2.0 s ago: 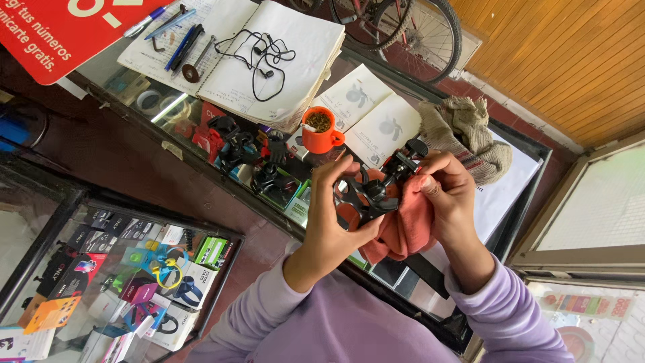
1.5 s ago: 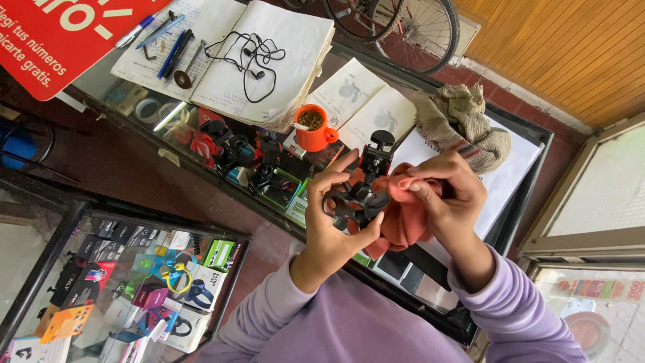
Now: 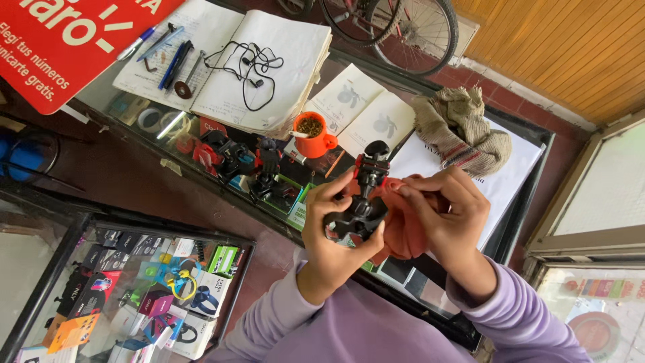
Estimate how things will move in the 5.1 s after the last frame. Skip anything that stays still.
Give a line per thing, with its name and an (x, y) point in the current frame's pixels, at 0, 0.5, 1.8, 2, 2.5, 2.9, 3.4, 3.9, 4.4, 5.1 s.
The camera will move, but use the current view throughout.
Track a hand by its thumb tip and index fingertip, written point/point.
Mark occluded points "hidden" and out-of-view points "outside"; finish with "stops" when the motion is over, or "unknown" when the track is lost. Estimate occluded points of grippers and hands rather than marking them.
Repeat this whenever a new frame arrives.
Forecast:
left hand: (379, 220)/(351, 203) (389, 223)/(359, 203) (388, 226)/(359, 215) (390, 227)/(358, 211) (388, 226)/(362, 208) (390, 231)/(359, 207) (386, 229)/(357, 206) (389, 228)/(362, 204) (389, 226)/(361, 201) (383, 218)/(363, 205)
right hand: (400, 185)/(410, 183) (395, 199)/(402, 192) (399, 192)/(408, 189) (393, 202)/(399, 198) (392, 198)/(393, 192) (409, 199)/(410, 191) (384, 201)/(386, 195) (388, 206)/(389, 200) (392, 199)/(392, 192) (386, 203)/(385, 196)

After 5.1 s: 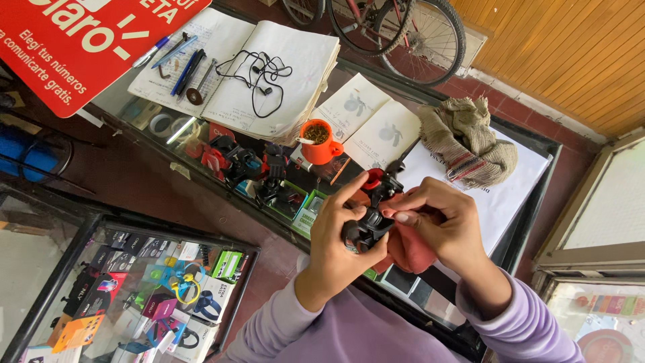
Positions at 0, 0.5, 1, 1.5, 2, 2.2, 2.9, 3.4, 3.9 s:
left hand: (385, 227)/(365, 213) (380, 222)/(375, 221) (377, 224)/(385, 224) (379, 222)/(367, 220) (380, 220)/(362, 215) (383, 227)/(355, 211) (393, 239)/(367, 216) (390, 247)/(366, 217) (391, 261)/(369, 224)
right hand: (388, 212)/(388, 205) (395, 209)/(396, 204) (397, 209)/(398, 206) (398, 214)/(397, 212) (393, 219)/(392, 214) (399, 214)/(399, 208) (419, 200)/(398, 206) (415, 201)/(390, 201) (416, 198)/(406, 210)

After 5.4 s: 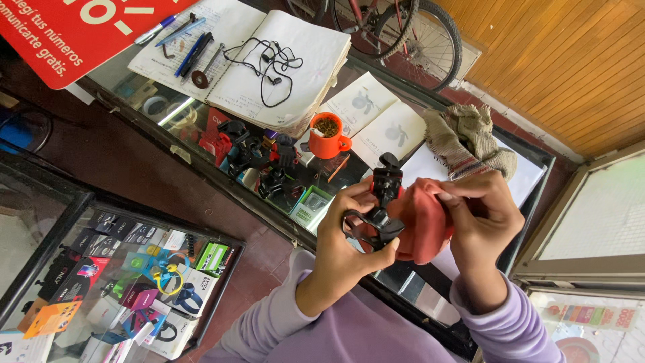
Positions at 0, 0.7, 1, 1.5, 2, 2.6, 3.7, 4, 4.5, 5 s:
black and red phone mount: (380, 211) (393, 218) (396, 215) (397, 212) (381, 210) (382, 209) (381, 211) (378, 216) (387, 226) (386, 227)
salmon-red cleaning cloth: (421, 217) (415, 221) (420, 219) (420, 219) (412, 216) (410, 215) (410, 222) (411, 217) (416, 225) (412, 230)
left hand: (396, 243)/(370, 212) (407, 243)/(383, 218) (399, 237)/(387, 224) (397, 232)/(387, 224) (389, 226)/(372, 215) (382, 226)/(372, 219) (383, 233)/(377, 211) (384, 237)/(374, 217) (391, 249)/(392, 204) (394, 254)/(389, 204)
right hand: (441, 185)/(443, 189) (434, 195)/(417, 198) (450, 188)/(422, 192) (446, 185)/(429, 189) (441, 192)/(421, 204) (440, 188)/(421, 198) (406, 194)/(404, 192) (433, 193)/(417, 191) (418, 199)/(411, 180) (400, 219)/(413, 184)

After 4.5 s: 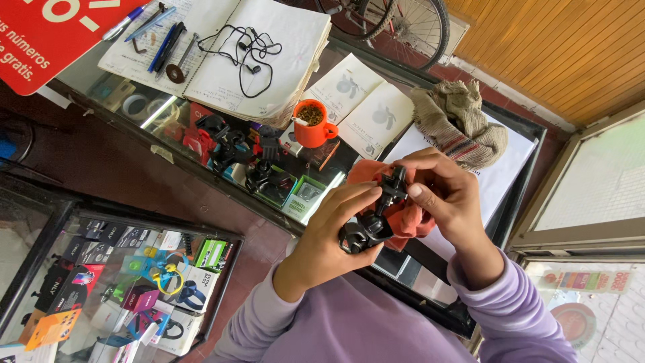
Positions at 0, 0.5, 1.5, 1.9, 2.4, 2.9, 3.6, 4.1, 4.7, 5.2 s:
black and red phone mount: (378, 213) (377, 214) (392, 187) (391, 188) (390, 190) (388, 192) (391, 189) (392, 189) (394, 211) (377, 212)
salmon-red cleaning cloth: (407, 210) (404, 215) (401, 214) (399, 215) (399, 217) (400, 218) (399, 218) (399, 217) (418, 214) (431, 204)
left hand: (383, 236)/(380, 190) (387, 240)/(378, 191) (381, 196)/(385, 192) (388, 190)/(382, 191) (375, 192)/(387, 200) (379, 195)/(380, 188) (373, 195)/(388, 192) (376, 196)/(395, 198) (394, 275)/(352, 156) (387, 265)/(373, 169)
right hand: (408, 183)/(400, 163) (391, 205)/(402, 168) (403, 192)/(422, 163) (399, 195)/(420, 170) (399, 195)/(420, 170) (400, 195)/(421, 170) (401, 194)/(422, 170) (396, 195)/(417, 168) (417, 186)/(419, 156) (457, 157)/(442, 147)

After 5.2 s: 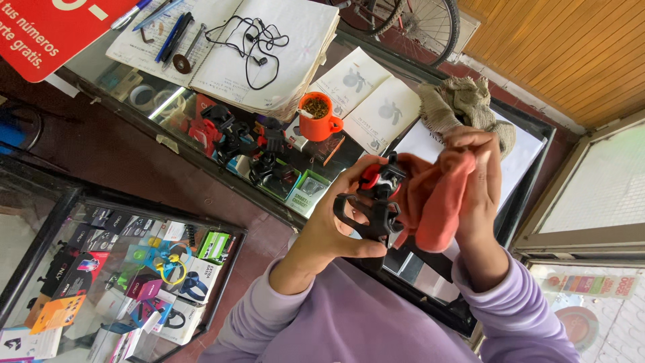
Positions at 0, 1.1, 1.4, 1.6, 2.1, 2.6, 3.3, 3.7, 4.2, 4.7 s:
black and red phone mount: (379, 205) (377, 218) (378, 218) (382, 215) (379, 213) (382, 214) (388, 215) (390, 216) (397, 219) (377, 202)
salmon-red cleaning cloth: (433, 199) (426, 191) (420, 193) (419, 190) (412, 191) (411, 191) (420, 189) (418, 191) (416, 185) (418, 192)
left hand: (387, 258)/(376, 162) (368, 265)/(379, 166) (377, 266)/(378, 164) (382, 264)/(383, 161) (381, 263)/(381, 155) (392, 262)/(380, 157) (398, 268)/(391, 163) (395, 270)/(389, 167) (400, 267)/(392, 167) (376, 249)/(359, 157)
right hand: (462, 151)/(446, 141) (439, 178)/(435, 194) (432, 183)/(421, 199) (440, 180)/(430, 199) (412, 190)/(405, 205) (414, 189)/(413, 199) (424, 188)/(428, 193) (423, 190)/(421, 196) (401, 205)/(403, 203) (436, 193)/(440, 197)

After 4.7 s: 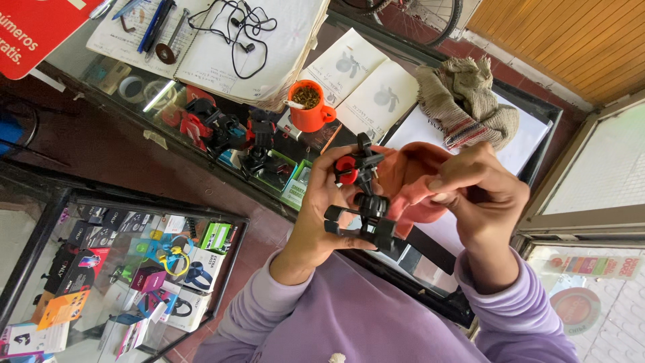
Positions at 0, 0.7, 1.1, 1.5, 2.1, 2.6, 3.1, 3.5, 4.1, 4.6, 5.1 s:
black and red phone mount: (370, 199) (384, 214) (373, 215) (376, 221) (373, 196) (383, 205) (375, 206) (384, 213) (375, 199) (382, 203) (383, 207)
salmon-red cleaning cloth: (413, 187) (407, 201) (410, 200) (411, 199) (404, 189) (400, 189) (405, 195) (402, 194) (406, 185) (410, 188) (412, 191)
left hand: (369, 249)/(350, 150) (377, 265)/(384, 159) (369, 200)/(371, 153) (359, 230)/(378, 163) (381, 241)/(347, 143) (385, 243)/(357, 150) (369, 221)/(363, 190) (370, 235)/(380, 197) (370, 229)/(359, 211) (383, 228)/(362, 213) (377, 240)/(360, 202)
right hand: (432, 187)/(436, 191) (412, 181)/(403, 194) (422, 185)/(420, 198) (412, 198)/(406, 209) (409, 187)/(404, 183) (408, 173)/(395, 186) (399, 183)/(399, 184) (408, 183)/(409, 183) (415, 166)/(416, 163) (439, 168)/(413, 186) (424, 166)/(411, 182)

